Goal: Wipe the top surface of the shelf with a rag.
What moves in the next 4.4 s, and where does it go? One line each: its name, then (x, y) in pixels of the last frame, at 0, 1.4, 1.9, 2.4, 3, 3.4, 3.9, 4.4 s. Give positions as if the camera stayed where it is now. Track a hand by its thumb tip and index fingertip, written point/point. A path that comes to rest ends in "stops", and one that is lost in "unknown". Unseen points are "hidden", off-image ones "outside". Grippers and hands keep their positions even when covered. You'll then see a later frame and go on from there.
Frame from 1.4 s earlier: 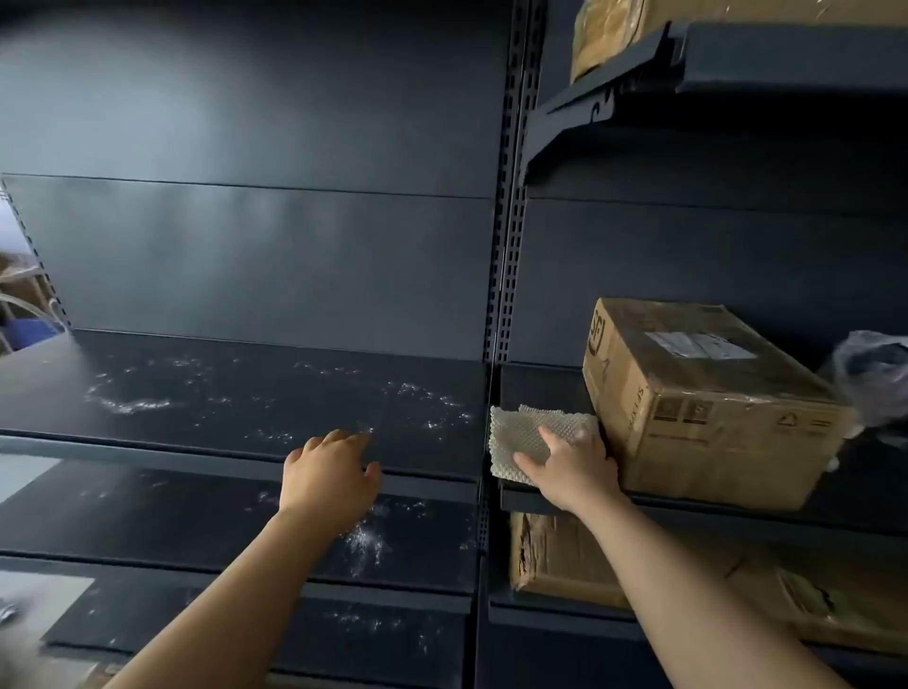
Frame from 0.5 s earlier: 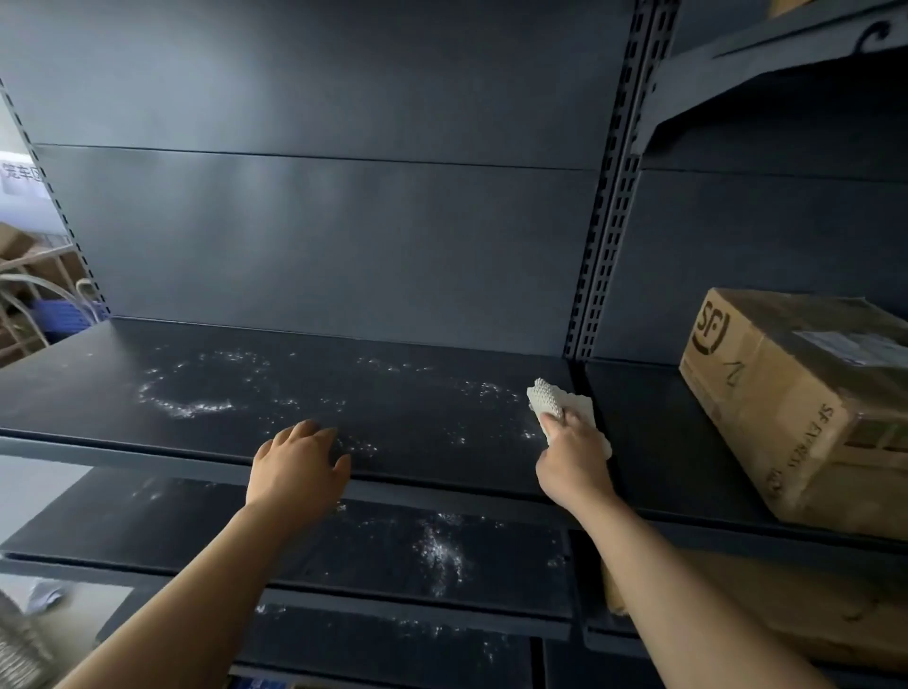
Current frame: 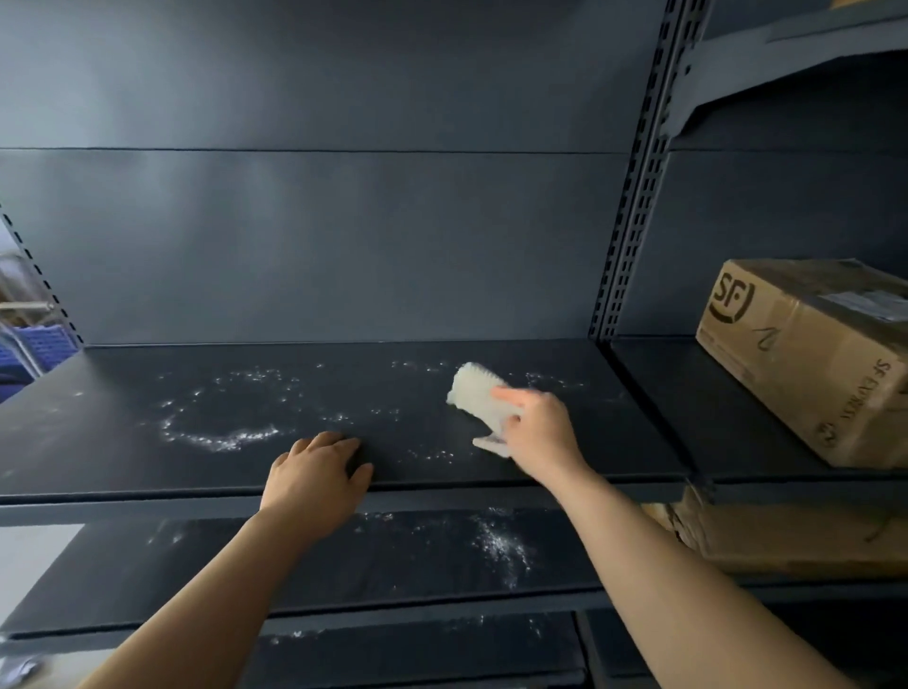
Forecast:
white textured rag: (482, 401) (477, 338) (548, 353) (466, 359) (373, 421) (452, 392) (345, 356) (362, 338)
left hand: (369, 457)/(359, 429) (381, 400)/(363, 377) (361, 416)/(345, 386) (328, 437)/(323, 414) (252, 446)/(263, 426) (189, 426)/(190, 426) (191, 431)/(184, 405) (192, 421)/(184, 397)
right hand: (515, 420)/(492, 391) (475, 361)/(470, 339) (555, 377)/(545, 354) (480, 386)/(483, 357) (381, 458)/(376, 426) (444, 429)/(450, 387) (354, 384)/(353, 360) (360, 363)/(358, 351)

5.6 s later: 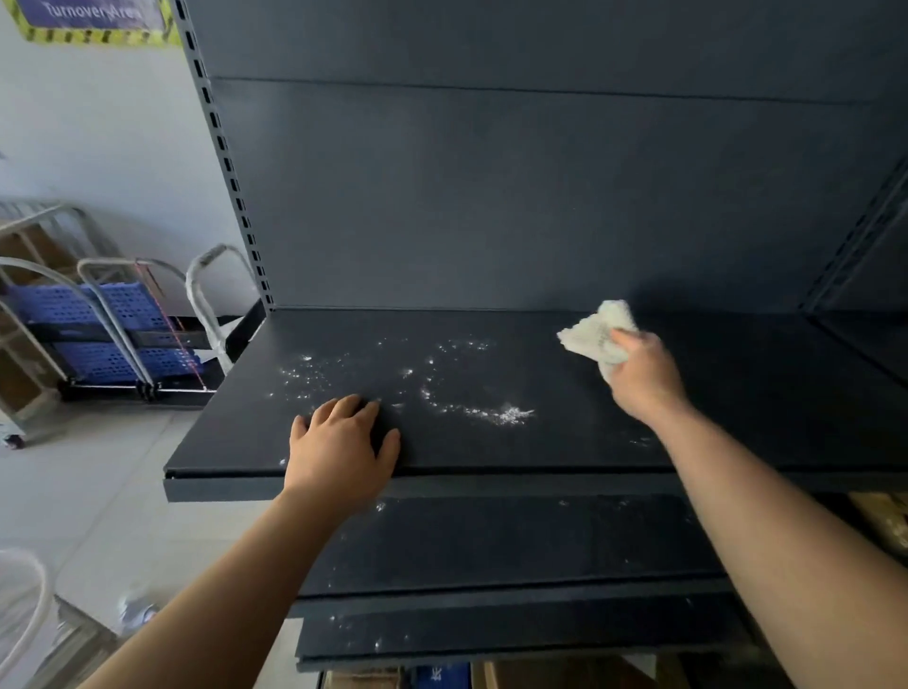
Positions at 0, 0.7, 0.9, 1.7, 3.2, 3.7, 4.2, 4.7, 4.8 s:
white textured rag: (599, 335) (454, 362) (499, 355) (469, 325) (376, 328) (375, 330) (264, 397) (355, 408) (290, 416)
left hand: (395, 428)/(379, 399) (331, 443)/(314, 405) (298, 436)/(275, 432) (291, 419)/(257, 403) (244, 448)/(208, 425) (222, 463)/(207, 448) (194, 503)/(198, 448) (176, 511)/(192, 450) (175, 510)/(193, 452)
right hand: (616, 365)/(613, 352) (471, 390)/(472, 373) (494, 363)/(499, 353) (471, 350)/(467, 336) (379, 349)/(381, 337) (391, 358)/(394, 350) (293, 426)/(279, 399) (351, 448)/(356, 430) (326, 450)/(306, 421)

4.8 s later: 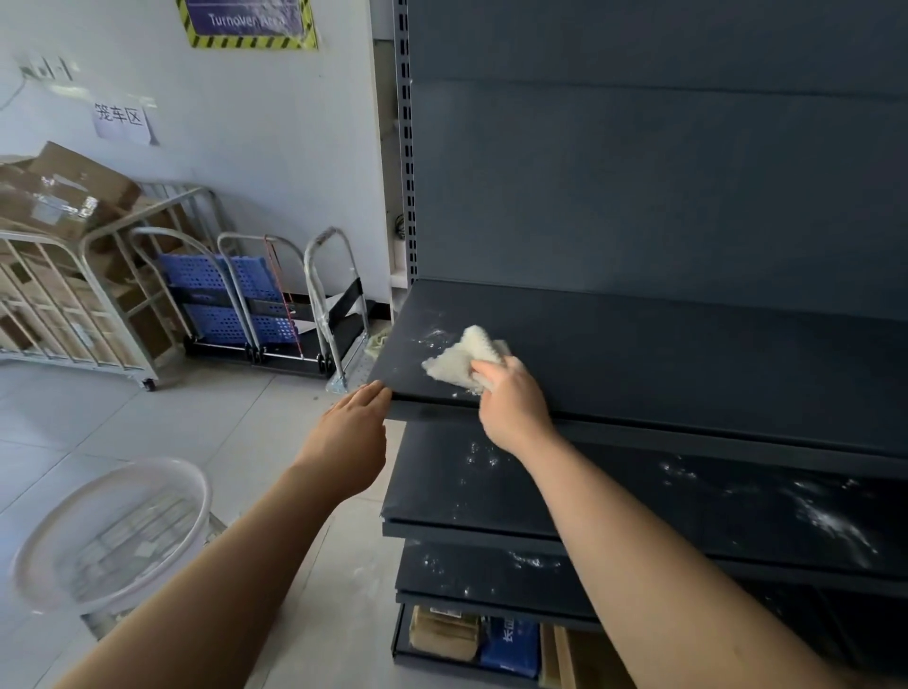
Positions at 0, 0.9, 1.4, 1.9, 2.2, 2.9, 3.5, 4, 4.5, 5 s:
white textured rag: (464, 359) (487, 309) (498, 282) (413, 305) (519, 318) (507, 345) (353, 350) (444, 370) (357, 362) (502, 368)
left hand: (383, 418)/(391, 377) (420, 359)/(425, 353) (414, 361)/(408, 358) (400, 376)/(399, 379) (379, 402)/(387, 388) (367, 425)/(382, 374) (344, 453)/(374, 383) (367, 452)/(381, 377) (391, 460)/(387, 382) (410, 456)/(399, 380)
right hand: (494, 390)/(473, 366) (493, 326)/(473, 308) (490, 303)/(483, 288) (437, 309)/(407, 286) (528, 344)/(514, 322) (529, 366)/(503, 336) (381, 363)/(346, 344) (473, 375)/(445, 366) (393, 344)/(345, 357) (523, 354)/(508, 360)

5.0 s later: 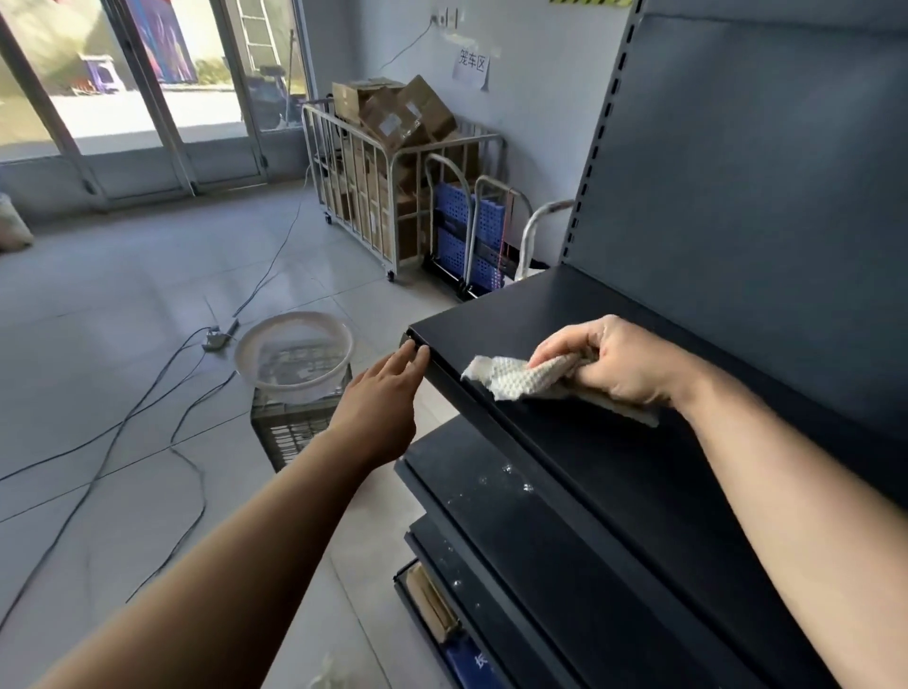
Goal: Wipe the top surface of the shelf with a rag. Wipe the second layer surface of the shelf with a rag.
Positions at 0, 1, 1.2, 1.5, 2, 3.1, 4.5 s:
white textured rag: (525, 378) (525, 260) (560, 276) (498, 302) (522, 390) (831, 510) hidden
left hand: (391, 401)/(426, 331) (378, 382)/(430, 333) (382, 374)/(431, 339) (379, 382)/(431, 336) (412, 377)/(453, 349) (572, 462)/(576, 454) outside
right hand: (567, 381)/(529, 371) (557, 277)/(541, 254) (578, 301)/(562, 278) (540, 322)/(505, 305) (579, 423)/(533, 401) (808, 570)/(795, 502) unknown

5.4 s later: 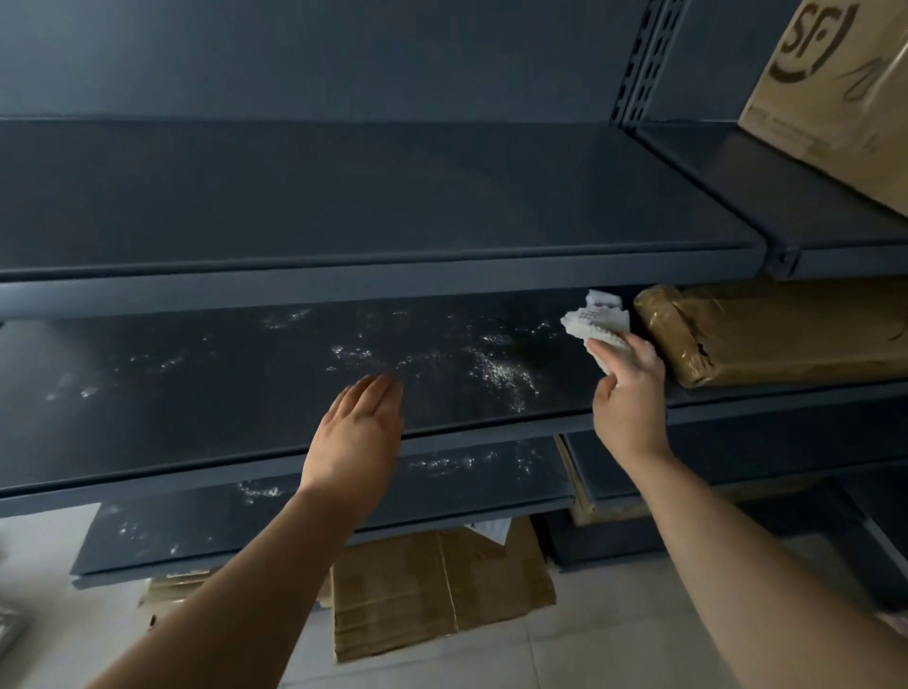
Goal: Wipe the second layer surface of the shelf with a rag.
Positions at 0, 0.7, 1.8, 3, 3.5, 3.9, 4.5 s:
white textured rag: (597, 322) (493, 318) (521, 267) (497, 338) (354, 334) (349, 308) (427, 269)
left hand: (392, 421)/(397, 376) (400, 395)/(392, 372) (433, 325)/(425, 337) (312, 417)/(314, 396) (250, 417)/(252, 403) (237, 386)/(243, 384) (235, 356)/(244, 360)
right hand: (616, 382)/(593, 343) (515, 353)/(493, 321) (516, 289)/(504, 282) (512, 373)/(498, 341) (374, 370)/(357, 334) (353, 337)/(347, 317) (416, 291)/(414, 277)

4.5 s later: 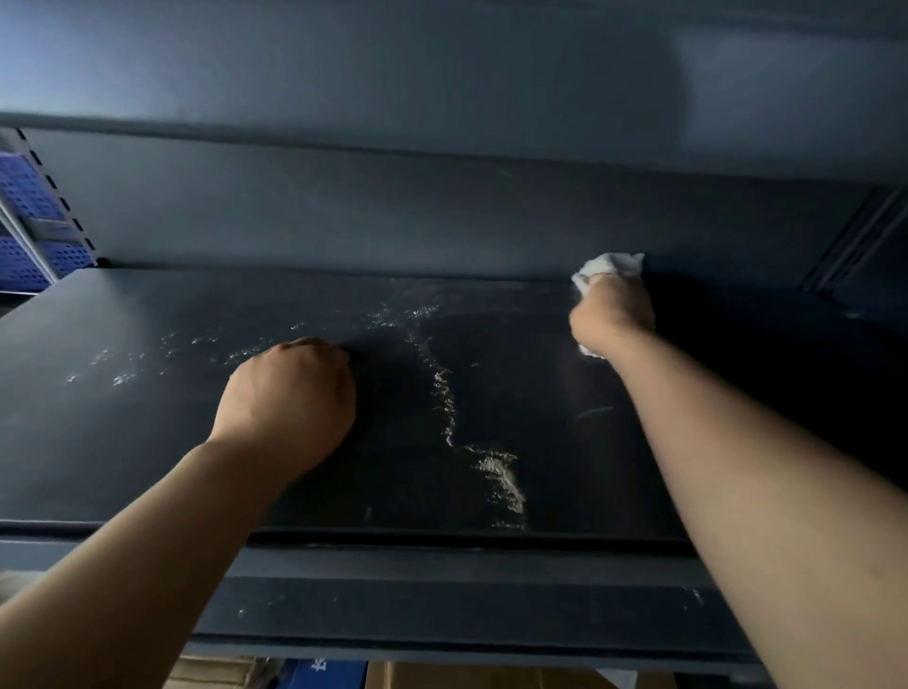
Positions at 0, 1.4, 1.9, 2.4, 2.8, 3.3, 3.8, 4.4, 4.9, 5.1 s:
white textured rag: (607, 273) (616, 302) (429, 380) (369, 406) (509, 322) (416, 267) (216, 293) (191, 338) (293, 378) (97, 395)
left hand: (337, 356)/(345, 365) (363, 409)/(371, 406) (287, 473)/(294, 464) (186, 479)/(205, 421) (136, 411)/(171, 393) (132, 376)/(160, 352) (111, 373)/(140, 368) outside/(32, 427) outside outside
right hand: (586, 301)/(581, 284) (640, 338)/(604, 291) (485, 431)/(432, 365) (374, 468)/(355, 407) (499, 355)/(505, 343) (422, 295)/(422, 288) (249, 323)/(225, 294) (216, 384)/(198, 338) (299, 452)/(295, 389) (125, 463)/(115, 404)

